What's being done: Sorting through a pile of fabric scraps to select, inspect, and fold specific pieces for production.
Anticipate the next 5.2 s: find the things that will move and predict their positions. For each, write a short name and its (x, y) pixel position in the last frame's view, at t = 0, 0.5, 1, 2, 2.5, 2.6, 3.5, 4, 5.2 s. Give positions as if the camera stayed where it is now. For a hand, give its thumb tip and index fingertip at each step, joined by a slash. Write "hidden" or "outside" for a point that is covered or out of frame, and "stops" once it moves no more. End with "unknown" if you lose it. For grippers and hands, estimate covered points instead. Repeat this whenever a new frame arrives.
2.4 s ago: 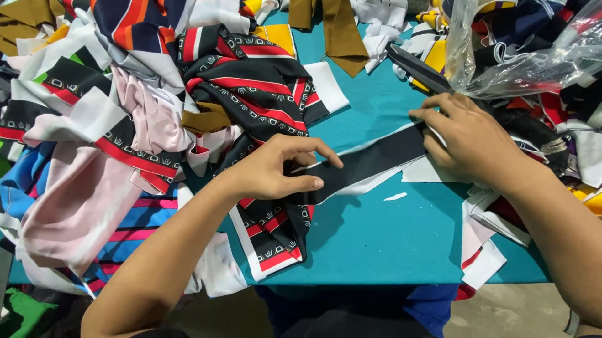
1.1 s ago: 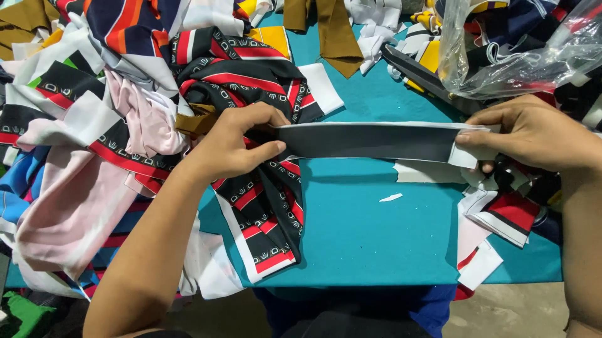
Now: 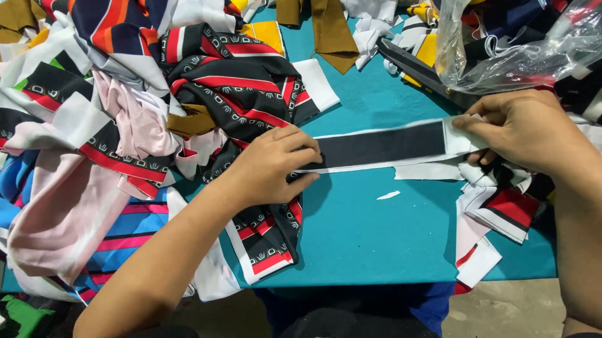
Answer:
black fabric strip with white edges: (384, 146) (385, 144) (359, 146) (347, 148) (350, 147) (350, 148) (414, 137) (422, 135) (431, 141)
left hand: (317, 177)/(321, 161) (331, 167)/(329, 161) (440, 158)/(442, 140) (443, 125)/(443, 120) (454, 129)/(436, 104) (452, 125)/(436, 106) (331, 168)/(333, 150) (319, 154)/(316, 153) (327, 175)/(323, 164)
right hand: (457, 125)/(461, 132) (452, 127)/(447, 115) (469, 113)/(464, 99) (448, 115)/(435, 90) (446, 114)/(443, 88) (453, 113)/(450, 84) (495, 120)/(485, 109) (526, 100)/(523, 80) (539, 112)/(538, 95)

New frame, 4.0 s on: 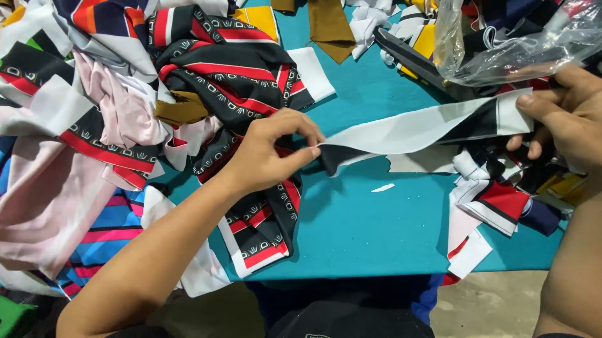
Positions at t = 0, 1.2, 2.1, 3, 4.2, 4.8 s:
black fabric strip with white edges: (419, 130) (427, 136) (338, 159) (375, 152) (377, 146) (355, 148)
left hand: (316, 147)/(313, 146) (323, 168)/(319, 157) (313, 157)/(317, 150) (329, 166)/(335, 153) (324, 169)/(344, 161) (319, 155)/(332, 150)
right hand: (521, 97)/(519, 76) (533, 108)/(532, 92) (337, 147)/(327, 135) (443, 130)/(420, 117) (409, 127)/(414, 132) (352, 164)/(347, 160)

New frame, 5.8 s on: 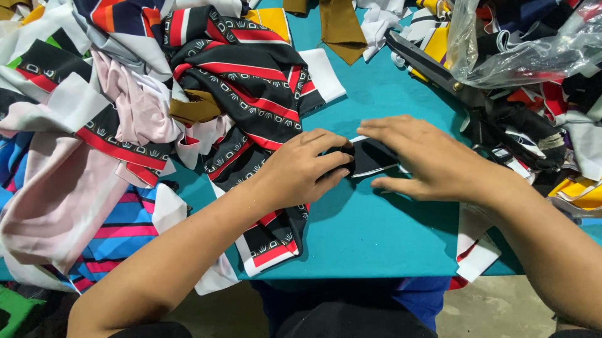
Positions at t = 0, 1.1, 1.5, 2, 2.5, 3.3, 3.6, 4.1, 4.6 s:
black fabric strip with white edges: (371, 156) (356, 155) (351, 168) (346, 160) (358, 156) (369, 165) (363, 162) (357, 148) (356, 150)
left hand: (346, 172)/(349, 161) (351, 160)/(355, 131) (357, 176)/(355, 166) (350, 166)/(342, 162) (343, 163)/(347, 154) (361, 172)/(363, 151) (349, 164)/(354, 162) (345, 155)/(352, 136) (343, 156)/(347, 144)
right hand: (375, 187)/(359, 134) (375, 159)/(371, 153) (373, 160)/(366, 151) (373, 154)/(362, 140) (375, 158)/(362, 151) (378, 156)/(365, 150) (373, 150)/(369, 138) (368, 145)/(363, 151) (367, 160)/(356, 144)

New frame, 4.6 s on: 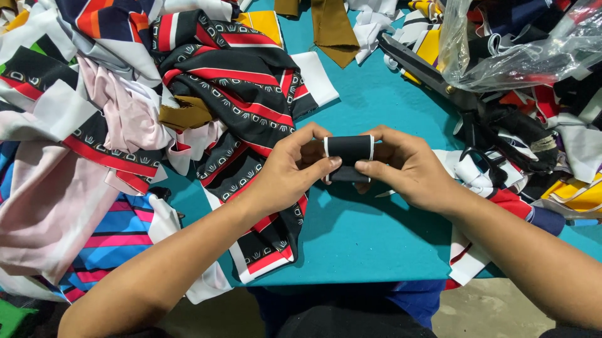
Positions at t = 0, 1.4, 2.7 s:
black fabric strip with white edges: (349, 156) (352, 168) (347, 172)
left hand: (336, 162)/(340, 150) (340, 176)/(345, 159) (340, 180)/(346, 162)
right hand: (360, 166)/(349, 150) (358, 173)/(347, 164) (353, 184)/(348, 165)

